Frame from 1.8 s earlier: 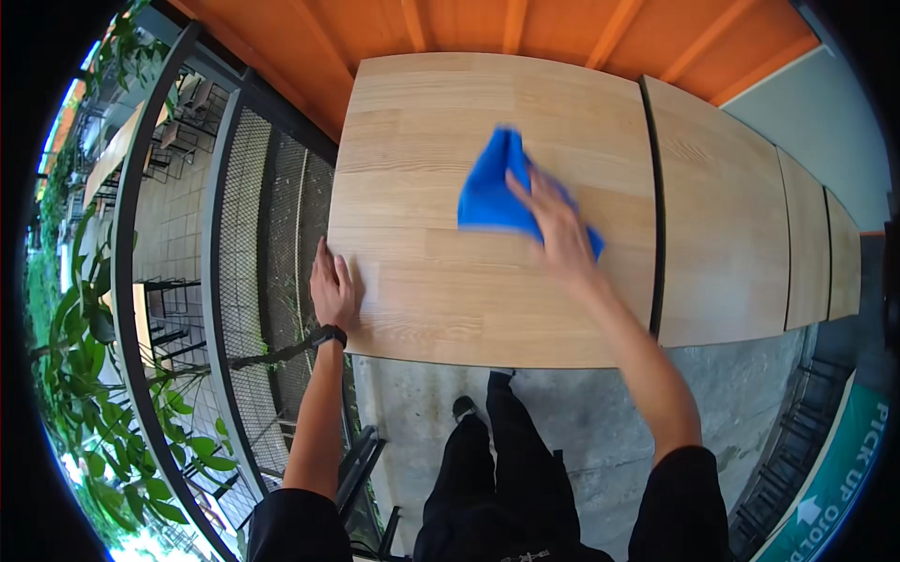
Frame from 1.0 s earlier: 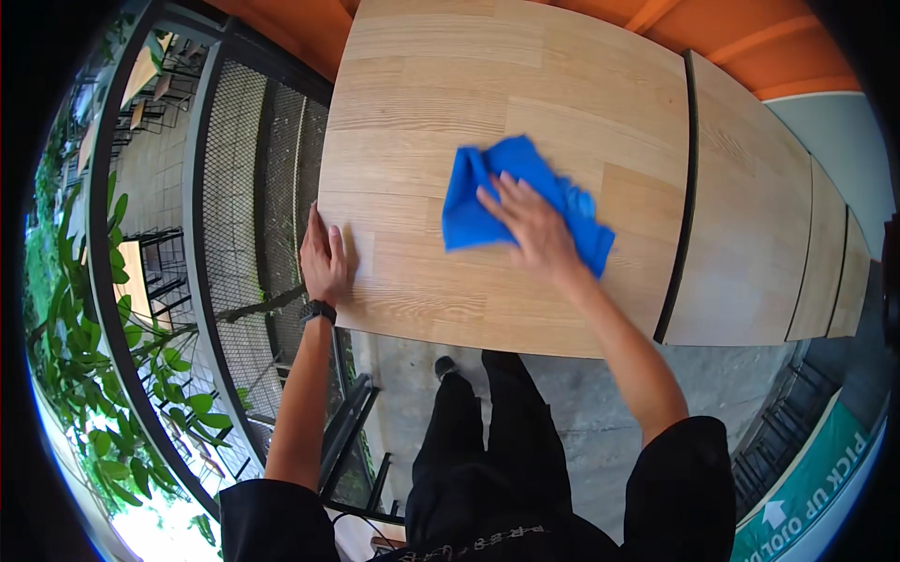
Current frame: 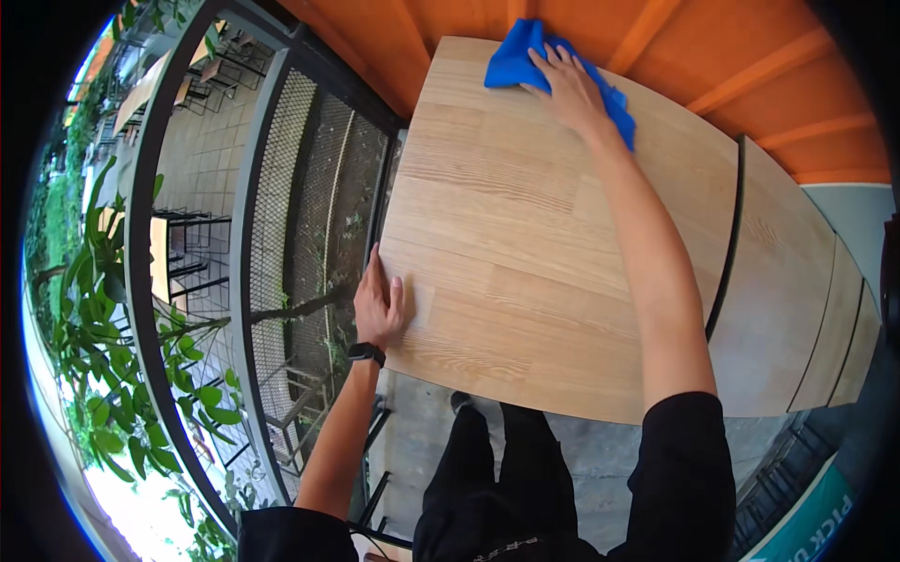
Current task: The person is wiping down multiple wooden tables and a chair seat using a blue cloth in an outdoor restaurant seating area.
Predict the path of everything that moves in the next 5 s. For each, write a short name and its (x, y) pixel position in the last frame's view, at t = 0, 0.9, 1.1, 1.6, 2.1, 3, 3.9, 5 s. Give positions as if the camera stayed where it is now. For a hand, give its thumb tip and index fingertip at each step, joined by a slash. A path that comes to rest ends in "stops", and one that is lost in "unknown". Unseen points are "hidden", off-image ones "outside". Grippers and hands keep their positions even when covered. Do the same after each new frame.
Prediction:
blue cloth: (555, 76) (455, 411) (438, 385) (474, 65) (414, 236) (429, 403) (464, 80) (691, 135)
left hand: (396, 277)/(373, 245) (368, 269)/(373, 249) (372, 268)/(376, 249) (376, 272)/(376, 252) (330, 266)/(334, 244) (394, 244)/(399, 247) (381, 258)/(378, 262) (375, 264)/(370, 266)
right hand: (531, 88)/(528, 52) (450, 425)/(424, 403) (466, 403)/(434, 363) (434, 78)/(436, 46) (390, 262)/(370, 227) (426, 417)/(429, 394) (411, 94)/(423, 56) (667, 127)/(680, 106)

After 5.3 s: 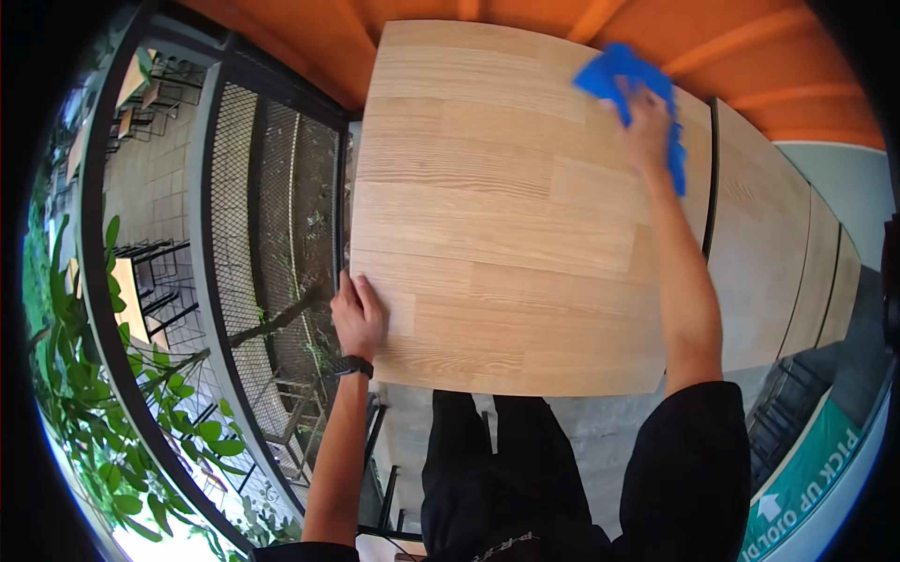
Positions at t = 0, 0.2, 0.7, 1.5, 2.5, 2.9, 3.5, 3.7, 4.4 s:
blue cloth: (636, 101) (464, 84) (612, 93) (475, 100) (564, 116) (485, 129) (599, 177) (434, 178) (661, 236)
left hand: (356, 273)/(356, 276) (354, 274)/(354, 276) (352, 274)/(347, 273) (408, 220)/(377, 178) (403, 219)/(364, 179) (398, 213)/(358, 175) (391, 212)/(349, 176) (382, 217)/(338, 181) (384, 171)/(366, 155)
right hand: (605, 103)/(617, 78) (415, 114)/(412, 69) (576, 95)/(587, 62) (428, 118)/(441, 74) (525, 123)/(535, 88) (441, 142)/(446, 102) (556, 170)/(578, 138) (396, 195)/(395, 151) (624, 216)/(647, 193)

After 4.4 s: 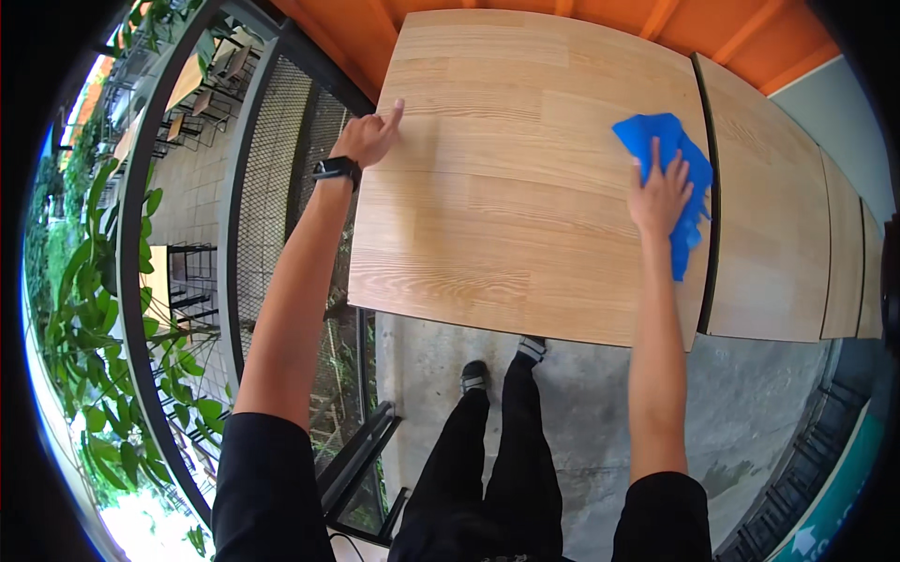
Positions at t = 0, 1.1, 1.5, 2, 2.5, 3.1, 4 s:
blue cloth: (668, 176) (608, 196) (417, 209) (464, 237) (517, 213) (606, 285) (452, 278)
left hand: (401, 122)/(389, 116) (381, 123)/(396, 104) (397, 102)/(365, 91) (389, 100)/(383, 101) (393, 101)/(384, 107) (391, 100)/(382, 104) (409, 107)/(390, 85)
right hand: (627, 160)/(645, 133) (572, 198)/(590, 163) (394, 232)/(395, 183) (442, 262)/(432, 214) (478, 225)/(490, 182) (575, 307)/(595, 267) (430, 315)/(420, 258)

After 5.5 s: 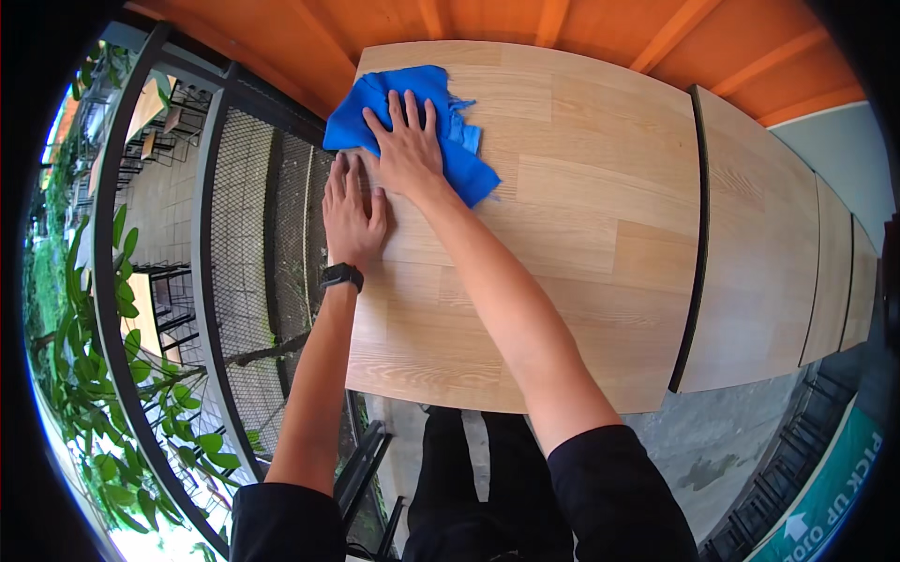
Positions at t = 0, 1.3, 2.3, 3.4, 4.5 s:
blue cloth: (412, 126) (459, 106) (608, 127) (678, 190) (420, 291)
left hand: (376, 189)/(354, 155) (377, 193)/(342, 157) (384, 190)/(350, 158) (380, 181)/(345, 154) (569, 182)/(538, 106)
right hand: (368, 144)/(370, 105) (414, 119)/(417, 84) (576, 104)/(591, 79) (644, 168)/(666, 145) (381, 317)/(375, 270)

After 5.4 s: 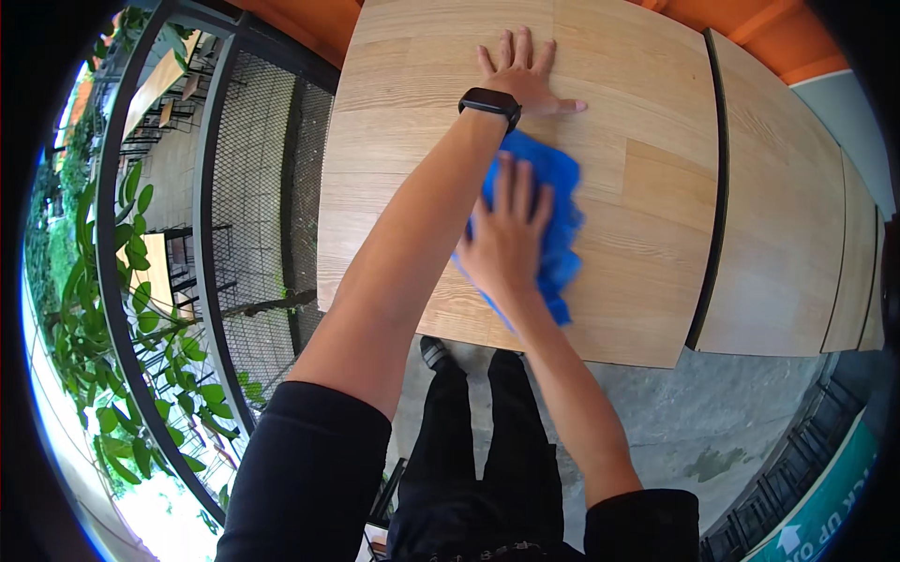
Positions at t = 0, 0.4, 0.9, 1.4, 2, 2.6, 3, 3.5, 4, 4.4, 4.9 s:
blue cloth: (523, 218) (361, 217) (665, 267) (376, 231) (554, 291) (575, 200) (395, 193) (560, 212) (565, 266) (537, 343) (530, 500)
right hand: (456, 216)/(476, 163) (327, 240)/(328, 188) (624, 247)/(656, 215) (351, 242)/(357, 197) (509, 308)/(548, 261) (530, 189)/(573, 148) (331, 211)/(343, 158) (512, 220)/(541, 167) (593, 304)/(633, 308) (598, 398)/(613, 376) (652, 508)/(675, 469)

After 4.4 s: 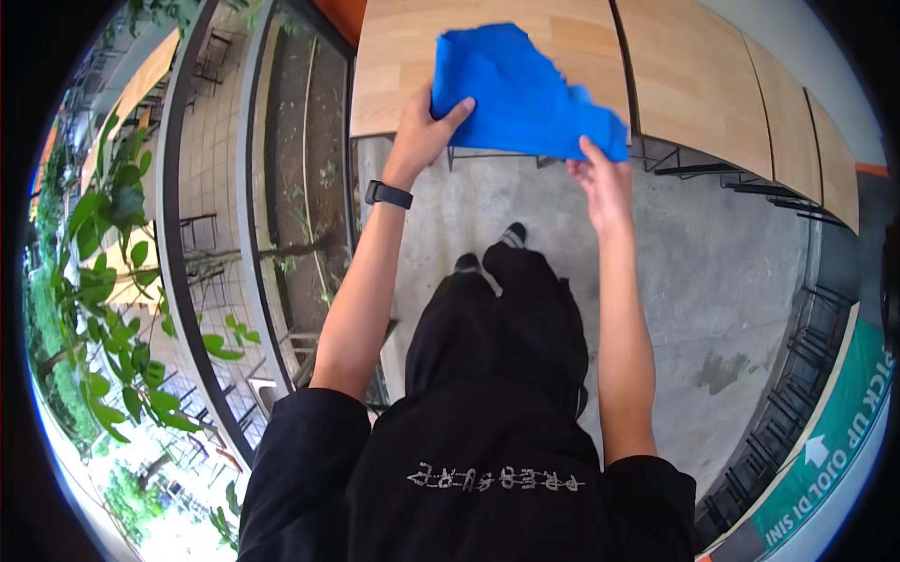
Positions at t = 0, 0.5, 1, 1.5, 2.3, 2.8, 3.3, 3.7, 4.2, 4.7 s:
blue cloth: (517, 98) (566, 96) (680, 303) (622, 529) outside outside outside outside outside (486, 527)
left hand: (471, 103)/(455, 85) (473, 108)/(436, 88) (563, 307)/(504, 290) (574, 517)/(535, 522) (625, 555)/(600, 560) (610, 556)/(586, 560) outside outside (515, 553)/(502, 548) (486, 519)/(476, 520)
right hand: (573, 141)/(579, 134) (628, 111)/(627, 97) (668, 189)/(654, 158) (631, 427)/(615, 409) (639, 519)/(630, 517) (615, 527)/(607, 523) (569, 555)/(561, 552) (544, 560)/(537, 557) (530, 524)/(526, 521) (498, 494)/(496, 486)

